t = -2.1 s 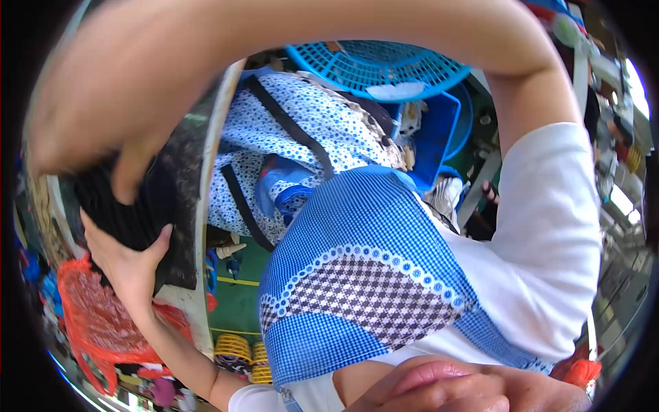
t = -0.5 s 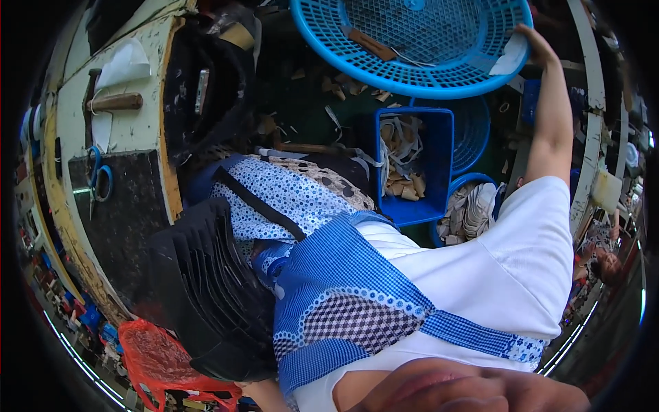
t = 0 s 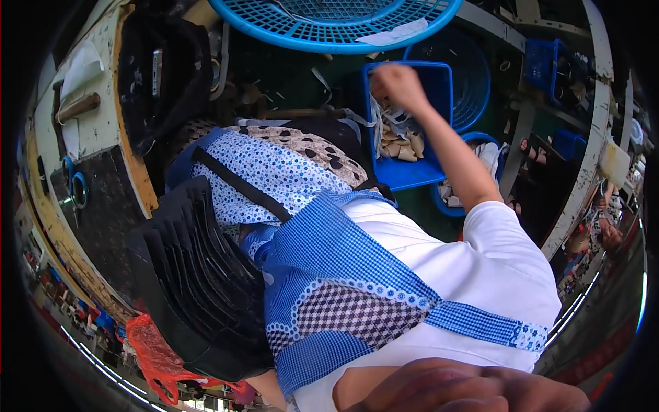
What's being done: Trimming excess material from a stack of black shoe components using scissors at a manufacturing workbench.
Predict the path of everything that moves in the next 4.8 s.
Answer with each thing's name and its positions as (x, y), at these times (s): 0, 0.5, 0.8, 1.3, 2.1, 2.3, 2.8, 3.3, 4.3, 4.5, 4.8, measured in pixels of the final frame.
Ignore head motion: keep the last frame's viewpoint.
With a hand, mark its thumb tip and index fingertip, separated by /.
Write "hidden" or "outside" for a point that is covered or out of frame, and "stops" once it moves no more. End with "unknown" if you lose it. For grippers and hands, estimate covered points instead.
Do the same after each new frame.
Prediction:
stack of black shoe pieces: hidden hidden hidden (208, 298) (229, 259) (210, 292) (166, 393) outside (183, 379) (175, 356) (176, 381)
white fabric tie strip: (383, 122) (390, 111) (325, 159) (262, 124) (250, 184) (249, 194) (239, 373) (187, 283) (156, 316) stops
right hand: (376, 70)/(374, 82) (355, 50)/(352, 54) (247, 257)/(237, 259) (220, 194)/(199, 186) (229, 205)/(207, 195) (233, 192)/(237, 171) (295, 409)/(285, 394) (144, 210)/(152, 198) (157, 284)/(162, 229) (161, 283)/(161, 237) (202, 331)/(194, 321)

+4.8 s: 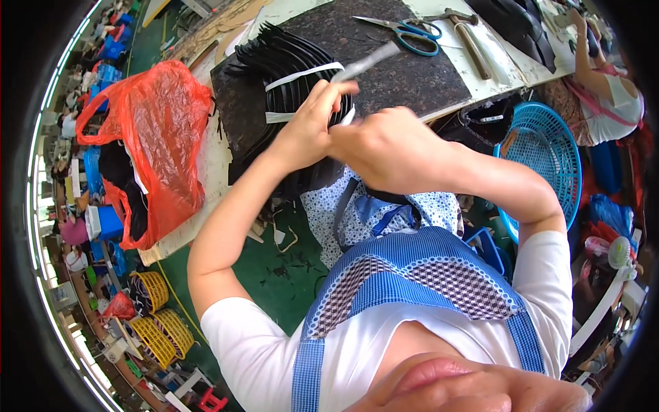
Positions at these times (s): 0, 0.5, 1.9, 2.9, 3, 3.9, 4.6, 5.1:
white fabric tie strip: (314, 93) (326, 108) (333, 95) (315, 119) (315, 120) (322, 109) (319, 110) (317, 116)
blue-handled scissors: (405, 33) (405, 33) (405, 33) (405, 33) (405, 33) (405, 33) (458, 83) (430, 171)
left hand: (355, 138)/(353, 88) (333, 103)/(331, 111) (337, 120)/(336, 106) (315, 121)/(319, 111) (312, 115)/(323, 102) (311, 138)/(307, 137) (361, 284)/(349, 267) (402, 277)/(390, 266)
right hand: (350, 152)/(354, 143) (354, 134)/(359, 135) (339, 50)/(327, 79) (335, 103)/(312, 90) (327, 101)/(306, 93) (331, 71)/(327, 59) (463, 105)/(446, 93) (417, 175)/(414, 189)

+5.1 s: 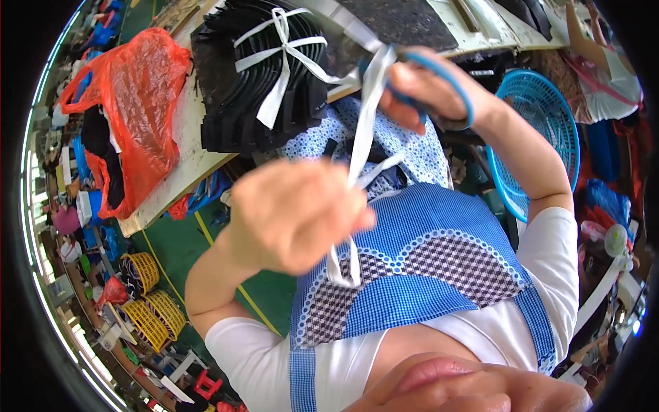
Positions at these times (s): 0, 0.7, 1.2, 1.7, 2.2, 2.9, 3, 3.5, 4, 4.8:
stack of black shoe pieces: (266, 74) (266, 74) (321, 69) (311, 77) (309, 62) (303, 61) (302, 61) (297, 62) (312, 66) (313, 66)
white fabric tie strip: (286, 48) (319, 50) (354, 55) (331, 83) (334, 71) (333, 68) (332, 68) (324, 69) (337, 74) (333, 71)
blue-handled scissors: (396, 64) (552, 72) (323, 16) (286, 20) (241, 31) (222, 38) (222, 40) (234, 15) (235, 29) (242, 10)
left hand: (373, 209)/(356, 192) (207, 78)/(218, 80) (321, 115)/(315, 57) (225, 84)/(192, 95) (232, 76)/(213, 75) (234, 73)/(215, 75) (234, 74)/(215, 75) (221, 94)/(195, 86) (240, 111)/(229, 109) (234, 114)/(224, 110)
right hand: (383, 74)/(388, 111) (533, 99)/(536, 79) (346, 42)/(345, 47) (324, 55)/(324, 35) (289, 23)/(260, 5) (267, 28)/(240, 7) (269, 29)/(245, 9) (271, 28)/(284, 15) (282, 25)/(263, 5) (276, 25)/(293, 8)

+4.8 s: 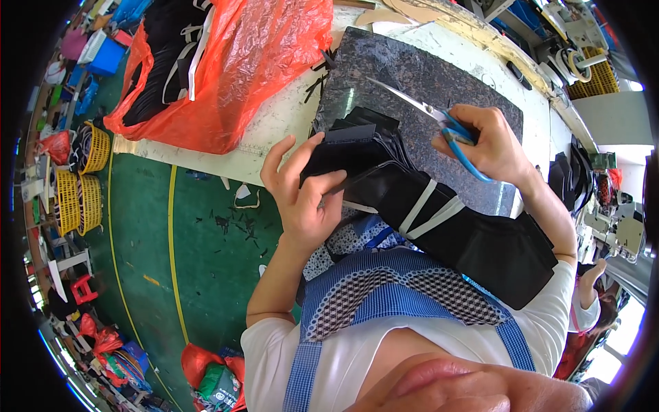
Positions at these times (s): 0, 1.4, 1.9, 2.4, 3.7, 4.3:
blue-handled scissors: (441, 119) (409, 130) (400, 122) (427, 143) (417, 145) (438, 135)
left hand: (337, 176)/(340, 175) (349, 184)/(351, 176) (356, 190)/(354, 181) (345, 190)/(330, 182) (336, 196)/(346, 171) (340, 199)/(342, 171)
right hand: (436, 146)/(454, 138) (438, 145)/(433, 109) (414, 139)/(431, 120) (447, 161)/(447, 128) (441, 161)/(441, 129) (439, 158)/(456, 151)

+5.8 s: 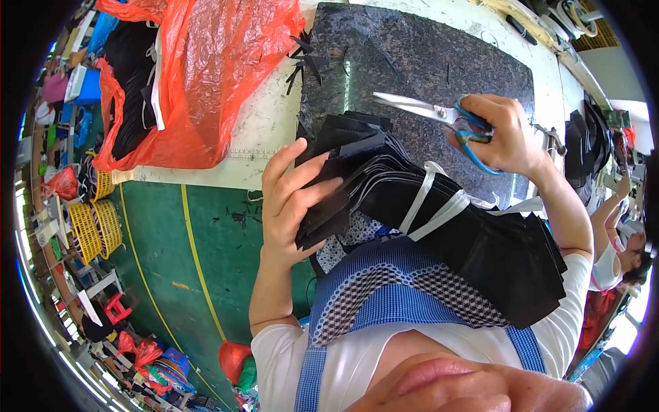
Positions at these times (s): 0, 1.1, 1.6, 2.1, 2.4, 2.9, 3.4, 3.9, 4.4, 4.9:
blue-handled scissors: (447, 116) (435, 131) (416, 131) (424, 106) (430, 132) (421, 135) (393, 127) (441, 139) (418, 145) (440, 126)
left hand: (344, 202)/(336, 182) (351, 215)/(337, 194) (347, 223)/(339, 177) (348, 203)/(343, 174) (354, 216)/(343, 191) (350, 213)/(340, 182) (352, 213)/(345, 181) (353, 219)/(345, 196) (355, 221)/(350, 188) (352, 215)/(347, 190)
right hand: (456, 139)/(465, 119) (462, 148)/(459, 118) (445, 146)/(442, 118) (432, 133)/(446, 119) (454, 146)/(452, 113) (447, 149)/(437, 111) (419, 135)/(420, 110) (458, 153)/(461, 124) (446, 162)/(442, 130) (449, 148)/(455, 130)

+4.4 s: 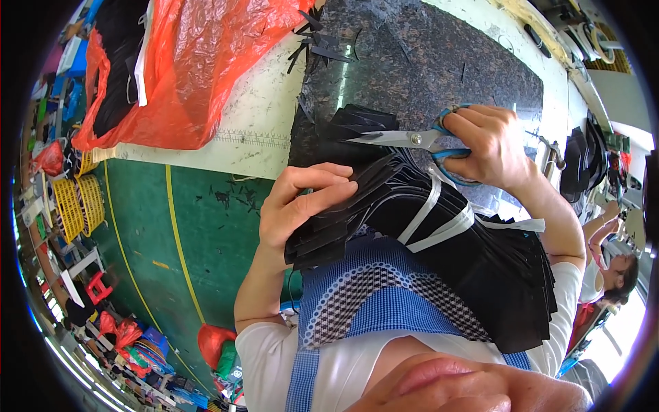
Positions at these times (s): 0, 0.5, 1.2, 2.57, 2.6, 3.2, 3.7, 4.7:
stack of black shoe pieces: (427, 216) (428, 216) (428, 220) (431, 218) (431, 218) (432, 222) (429, 230) (420, 225)
blue-handled scissors: (424, 140) (450, 124) (419, 143) (398, 131) (395, 130) (458, 139) (438, 148) (416, 140)
left hand: (354, 218)/(353, 183) (350, 210)/(348, 184) (349, 219)/(345, 199) (351, 217)/(341, 189) (351, 220)/(339, 189) (354, 224)/(349, 199) (359, 239)/(359, 215) (355, 246)/(352, 215)
right hand: (452, 162)/(452, 128) (457, 148)/(465, 130) (442, 153)/(443, 124) (433, 142)/(435, 115) (430, 140)/(433, 113) (471, 159)/(479, 137) (464, 165)/(456, 128) (439, 158)/(447, 138)

